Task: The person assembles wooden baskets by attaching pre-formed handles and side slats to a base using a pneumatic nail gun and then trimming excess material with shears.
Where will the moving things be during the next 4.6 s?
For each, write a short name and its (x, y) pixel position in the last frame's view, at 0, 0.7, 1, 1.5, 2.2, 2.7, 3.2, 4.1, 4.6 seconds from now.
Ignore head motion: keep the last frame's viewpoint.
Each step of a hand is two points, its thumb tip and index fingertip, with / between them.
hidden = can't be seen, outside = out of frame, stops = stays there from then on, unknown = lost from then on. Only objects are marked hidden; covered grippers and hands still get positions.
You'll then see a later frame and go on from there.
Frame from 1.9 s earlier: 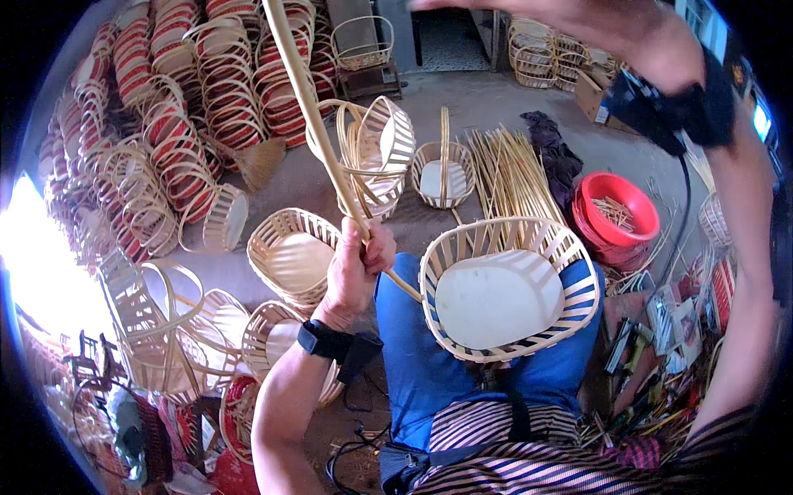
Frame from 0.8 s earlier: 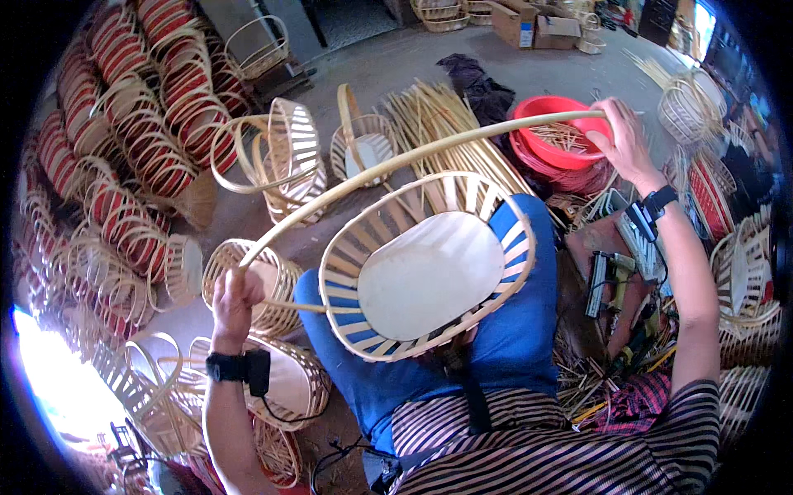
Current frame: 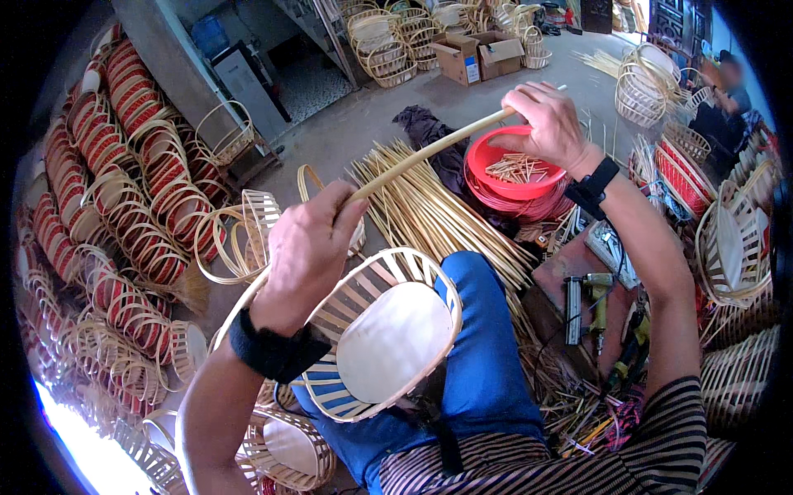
oval slatted wooden basket: (382, 334) (381, 331) (384, 333) (381, 326) (391, 346) (387, 352) (400, 329) stops
bamboo handle strip: (390, 173) (329, 195) (331, 193) (285, 233) (280, 246) (315, 258) (324, 250) (329, 252) (331, 260)
yellow pneumatic nail gun: (632, 344) (632, 344) (632, 344) (632, 344) (632, 344) (632, 344) (632, 344) (660, 313) (550, 328)
left hand: (377, 193)/(359, 189) (302, 219)/(296, 209) (318, 213)/(308, 184) (473, 237)/(459, 233) (390, 287)/(396, 302) (379, 295)/(372, 286) (368, 286)/(364, 273) (375, 287)/(370, 276) (376, 289)/(370, 280)
right hand: (501, 126)/(520, 98) (444, 201)/(455, 220) (455, 201)/(453, 224) (460, 202)/(432, 213) (460, 313)/(422, 335) (404, 364)/(397, 381) (408, 345)/(395, 364) (650, 314)/(652, 313) (562, 352)/(553, 336)

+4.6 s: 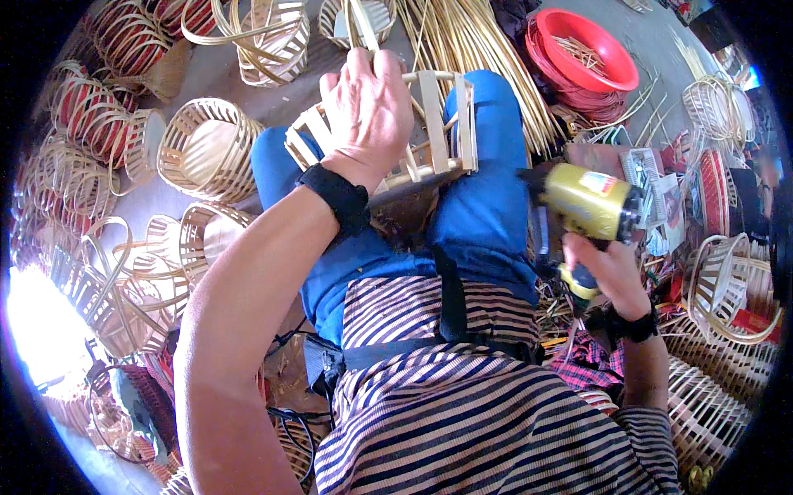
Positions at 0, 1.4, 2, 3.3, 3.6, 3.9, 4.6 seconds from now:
oval slatted wooden basket: (419, 134) (424, 150) (425, 184) (376, 153) (377, 149) (399, 151) (377, 157)
bamboo handle strip: (361, 22) (372, 20) (368, 32) outside outside outside outside
yellow pneumatic nail gun: (582, 208) (522, 176) (509, 175) (626, 255) (625, 271) stops
left hand: (405, 72)/(400, 60) (423, 97)/(421, 66) (432, 166)/(374, 78) (468, 150)/(468, 141) (478, 172)/(471, 154) (418, 112)/(405, 70) outside
right hand: (577, 241)/(572, 219) (530, 214)/(524, 178) (513, 216)/(507, 177) (604, 216)/(611, 214) (612, 70)/(616, 62) outside outside

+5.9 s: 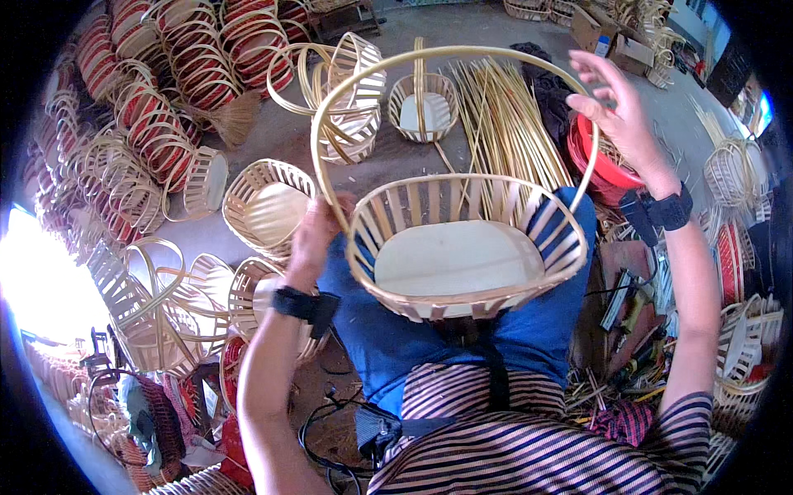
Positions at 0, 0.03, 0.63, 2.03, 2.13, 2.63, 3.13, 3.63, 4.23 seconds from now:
oval slatted wooden basket: (465, 247) (469, 247) (474, 254) (436, 181) (425, 187) (400, 278) (389, 274) (396, 275) (432, 259)
bamboo handle strip: (452, 49) (456, 53) (390, 153) (359, 157) (335, 150) (366, 140) (355, 162) (361, 144) (367, 105)
bamboo handle strip: hidden hidden hidden hidden (468, 155) (468, 155) (460, 183) (471, 186) (533, 173)
left hand: (319, 178)/(345, 186) (332, 183)/(359, 193) (395, 185)/(410, 214) (410, 237)/(407, 214) (456, 270)/(462, 253) (343, 258)/(345, 261) (333, 249)/(334, 258) (332, 242)/(331, 256) (383, 218)/(380, 239)
right hand: (577, 94)/(580, 53) (567, 91)/(570, 41) (425, 149)/(424, 104) (419, 196)/(418, 202) (381, 191)/(387, 202) (528, 225)/(522, 212) (435, 279)/(435, 268) (510, 273)/(513, 278) (566, 278)/(563, 278)

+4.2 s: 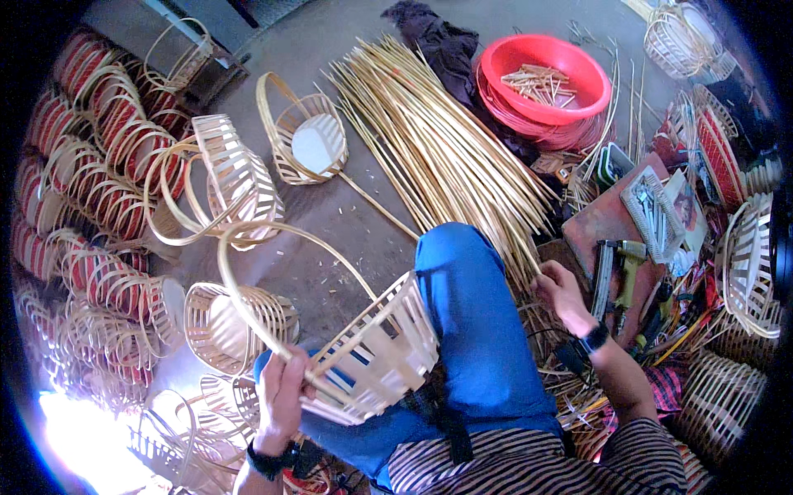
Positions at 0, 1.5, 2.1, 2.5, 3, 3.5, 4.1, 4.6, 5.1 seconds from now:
oval slatted wooden basket: (369, 353) (391, 333) (404, 321) (403, 330) (402, 327) (397, 342) (397, 349) (348, 337) (375, 320)
bamboo handle strip: (229, 235) (266, 232) (296, 214) (314, 231) (325, 236) (286, 188) (278, 190) (210, 213) (213, 258)
bamboo handle strip: (458, 167) (239, 172) (326, 185) (344, 198) (352, 196) (328, 159) (315, 155) (193, 224) (124, 204)
yellow pneumatic nail gun: (657, 309) (660, 283) (651, 261) (534, 343) (512, 344) (494, 302) (511, 309) (653, 276) (631, 252)
left hand: (302, 344)/(314, 356) (388, 340)/(358, 260) (413, 314)/(360, 236) (418, 324)/(365, 246) (421, 324)/(370, 245) (340, 214)/(372, 208) (353, 228)/(371, 219) (211, 200)/(207, 164) (210, 231)/(198, 225)
right hand: (541, 265)/(539, 264) (643, 276)/(651, 273) (648, 281)/(650, 267) (529, 385)/(518, 362) (517, 382)/(504, 362) (502, 351)/(485, 315) (511, 353)/(495, 323) (652, 291)/(671, 266) (640, 252)/(650, 239)

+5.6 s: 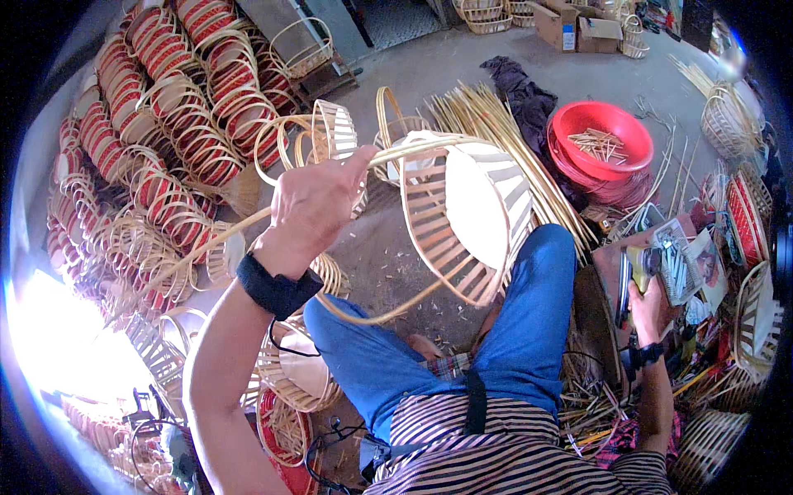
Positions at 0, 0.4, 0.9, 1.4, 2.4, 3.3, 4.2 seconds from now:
oval slatted wooden basket: (468, 217) (461, 226) (477, 186) (484, 183) (451, 247) (467, 285) (452, 285)
bamboo handle strip: (332, 309) (348, 342) (348, 348) (353, 348) (331, 309) (356, 186) (393, 194)
bamboo handle strip: (248, 223) (256, 249) (265, 256) (268, 251) (231, 123) (269, 71) (384, 189)
olive-gold pneumatic nail gun: (637, 275) (565, 246) (473, 239) (483, 241) (629, 269) (655, 279) (655, 279)
left hand: (368, 165)/(379, 144) (380, 178)/(379, 162) (381, 194)/(371, 184) (393, 187)/(372, 185) (374, 139)/(380, 123) (429, 150)/(404, 129) (372, 198)/(379, 161)
right hand: (638, 271)/(644, 271) (555, 267)/(547, 241) (471, 264)/(491, 200) (478, 266)/(515, 195) (650, 259)/(643, 254) (466, 180)/(484, 190) (473, 197)/(492, 192)

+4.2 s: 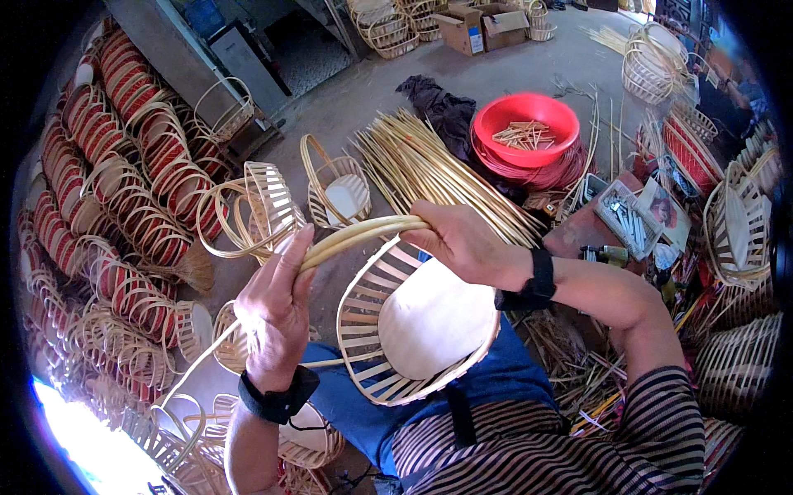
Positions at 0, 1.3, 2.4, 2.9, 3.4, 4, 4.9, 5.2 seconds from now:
oval slatted wooden basket: (415, 319) (395, 336) (391, 336) (383, 340) (385, 340) (384, 330) (373, 344) (373, 342)
bamboo handle strip: (335, 247) (335, 248) (354, 241) (349, 242) (354, 239) (301, 250) (352, 233) (330, 239)
bamboo handle strip: (325, 245) (325, 248) (339, 243) (339, 241) (344, 238) (279, 263) (335, 238) (315, 246)
olive-gold pneumatic nail gun: (605, 255) (605, 255) (603, 268) (523, 261) (487, 264) (487, 233) (438, 299) (439, 289)
left hand: (316, 257)/(313, 220) (300, 275)/(299, 249) (326, 259)/(329, 234) (332, 252)/(331, 228) (340, 249)/(338, 229) (255, 304)/(249, 269) (328, 258)/(321, 219) (304, 267)/(294, 232)
right hand: (412, 230)/(431, 219) (378, 230)/(397, 210) (605, 260)/(614, 246) (519, 281)/(507, 271) (479, 288)/(467, 264) (483, 253)/(472, 231) (437, 331)/(431, 321) (440, 307)/(423, 286)

